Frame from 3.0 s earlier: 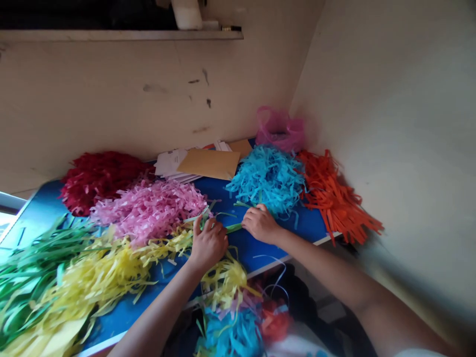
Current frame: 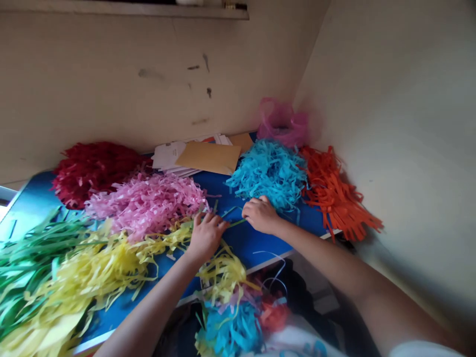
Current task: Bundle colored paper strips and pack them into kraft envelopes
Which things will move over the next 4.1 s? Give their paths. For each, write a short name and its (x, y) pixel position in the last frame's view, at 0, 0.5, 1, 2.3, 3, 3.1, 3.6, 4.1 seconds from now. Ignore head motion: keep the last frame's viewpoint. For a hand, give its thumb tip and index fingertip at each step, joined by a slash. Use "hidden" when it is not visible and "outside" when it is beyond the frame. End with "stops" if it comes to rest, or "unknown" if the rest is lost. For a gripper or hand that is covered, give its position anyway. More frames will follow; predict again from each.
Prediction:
light green fringed paper: (236, 223) (234, 222) (227, 260) (157, 297) (208, 262) (208, 265) (211, 264) (215, 251)
left hand: (223, 227)/(228, 226) (227, 225)/(232, 227) (223, 267)/(231, 263) (146, 302)/(141, 301) (210, 274)/(214, 273) (210, 275)/(215, 272) (207, 275)/(211, 276) (208, 256)/(211, 257)
right hand: (246, 216)/(245, 219) (242, 223)/(245, 225) (227, 264)/(230, 266) (190, 237)/(179, 235) (217, 268)/(212, 266) (217, 270)/(212, 266) (219, 261)/(218, 261) (223, 237)/(222, 238)

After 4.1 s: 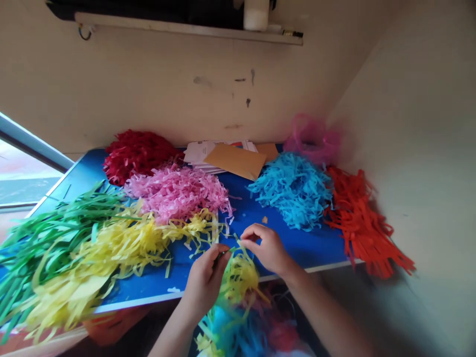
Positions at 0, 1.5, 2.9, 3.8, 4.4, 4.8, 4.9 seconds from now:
light green fringed paper: (234, 250) (241, 259) (231, 332) outside outside stops
thin white ribbon: hidden hidden (295, 312) outside outside outside outside
left hand: (229, 253)/(230, 254) (243, 272)/(247, 274) outside outside outside outside outside
right hand: (242, 238)/(241, 239) (254, 265)/(255, 263) (277, 278)/(277, 270) outside outside outside outside

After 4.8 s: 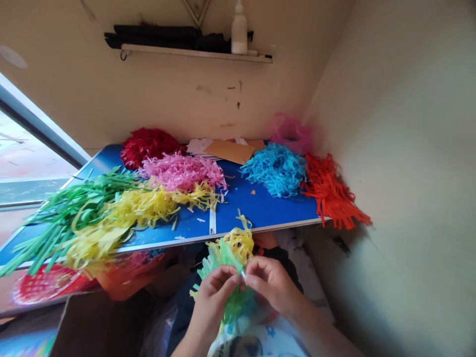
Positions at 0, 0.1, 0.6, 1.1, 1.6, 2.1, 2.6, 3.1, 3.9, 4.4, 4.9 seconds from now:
light green fringed paper: (229, 272) (229, 272) (225, 267) (197, 253) (200, 247) (156, 252) (180, 244) (213, 236) (282, 232) (265, 212) (267, 232)
multicolored paper strip bundle: (238, 295) (238, 295) (238, 295) (213, 263) (213, 286) (183, 286) (200, 286) (223, 290) (286, 283) (255, 271) (236, 248)
thin white ribbon: (243, 274) (243, 277) (246, 267) (282, 281) (253, 265) (295, 235) (296, 246) (277, 253) (236, 267) (207, 256) (172, 261)
left hand: (239, 275)/(238, 276) (241, 276)/(239, 278) (244, 285)/(240, 280) (248, 278)/(254, 276) (250, 269)/(246, 276) (208, 265)/(210, 273) (218, 267)/(216, 278) (260, 264)/(252, 272) (231, 270)/(231, 273) (178, 267)/(189, 255) (156, 257)/(161, 246)
right hand: (245, 278)/(249, 283) (245, 275)/(248, 280) (247, 267)/(251, 277) (346, 244)/(339, 255) (257, 263)/(262, 273) (355, 222)/(358, 229) (351, 231)/(341, 240) (253, 271)/(254, 277) (330, 257)/(337, 271) (287, 242)/(291, 252) (265, 237)/(273, 248)

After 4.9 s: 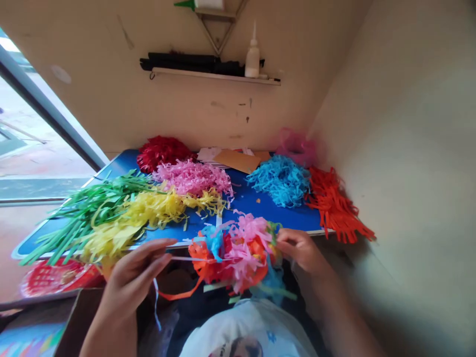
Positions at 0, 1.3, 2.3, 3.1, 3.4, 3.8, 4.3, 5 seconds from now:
light green fringed paper: (274, 238) (281, 275) (273, 274) (281, 265) (278, 265) (266, 234) (259, 247) (238, 245)
multicolored paper strip bundle: (239, 256) (246, 277) (243, 274) (249, 272) (247, 270) (242, 243) (227, 265) (221, 277)
thin white ribbon: (186, 259) (270, 261) (264, 262) (256, 254) (253, 251) (249, 247) (247, 276) (248, 278)
left hand: (173, 254)/(176, 245) (209, 259)/(212, 251) (216, 258)/(220, 248) (206, 256)/(207, 263) (214, 261)/(214, 264) (231, 250)/(232, 252) (246, 313)/(256, 304) (240, 279)/(242, 277)
right hand: (271, 242)/(278, 254) (274, 262)/(272, 268) (270, 265)/(267, 267) (282, 248)/(280, 255) (279, 253)/(276, 256) (251, 244)/(253, 257) (243, 268)/(241, 281) (254, 275)/(253, 293)

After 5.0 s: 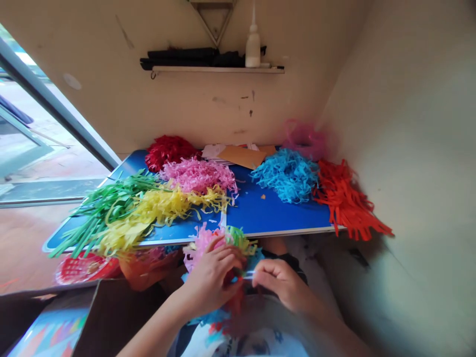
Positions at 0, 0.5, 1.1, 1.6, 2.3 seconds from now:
light green fringed paper: (239, 241) (251, 243) (253, 287) (252, 267) (250, 274)
multicolored paper strip bundle: (222, 273) (230, 265) (232, 269) (229, 254) (230, 256)
thin white ribbon: (248, 275) (251, 258) (247, 269) (251, 255) (249, 257)
left hand: (241, 275)/(243, 273) (215, 250)/(226, 235) (229, 243)/(244, 241) (242, 256)/(246, 252) (243, 261)/(246, 256)
right hand: (254, 272)/(254, 289) (252, 259)/(253, 274) (244, 273)/(254, 290) (258, 250)/(253, 259) (258, 250)/(257, 264)

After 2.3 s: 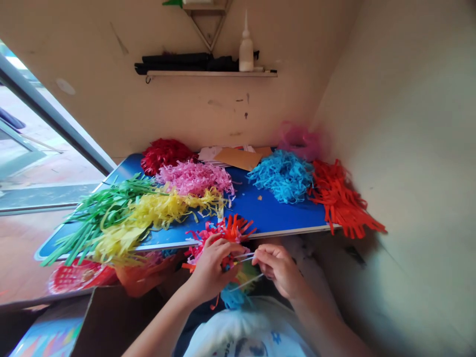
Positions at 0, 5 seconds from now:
thin white ribbon: (245, 258) (230, 272)
right hand: (255, 251)/(254, 265) (254, 273)/(235, 288)

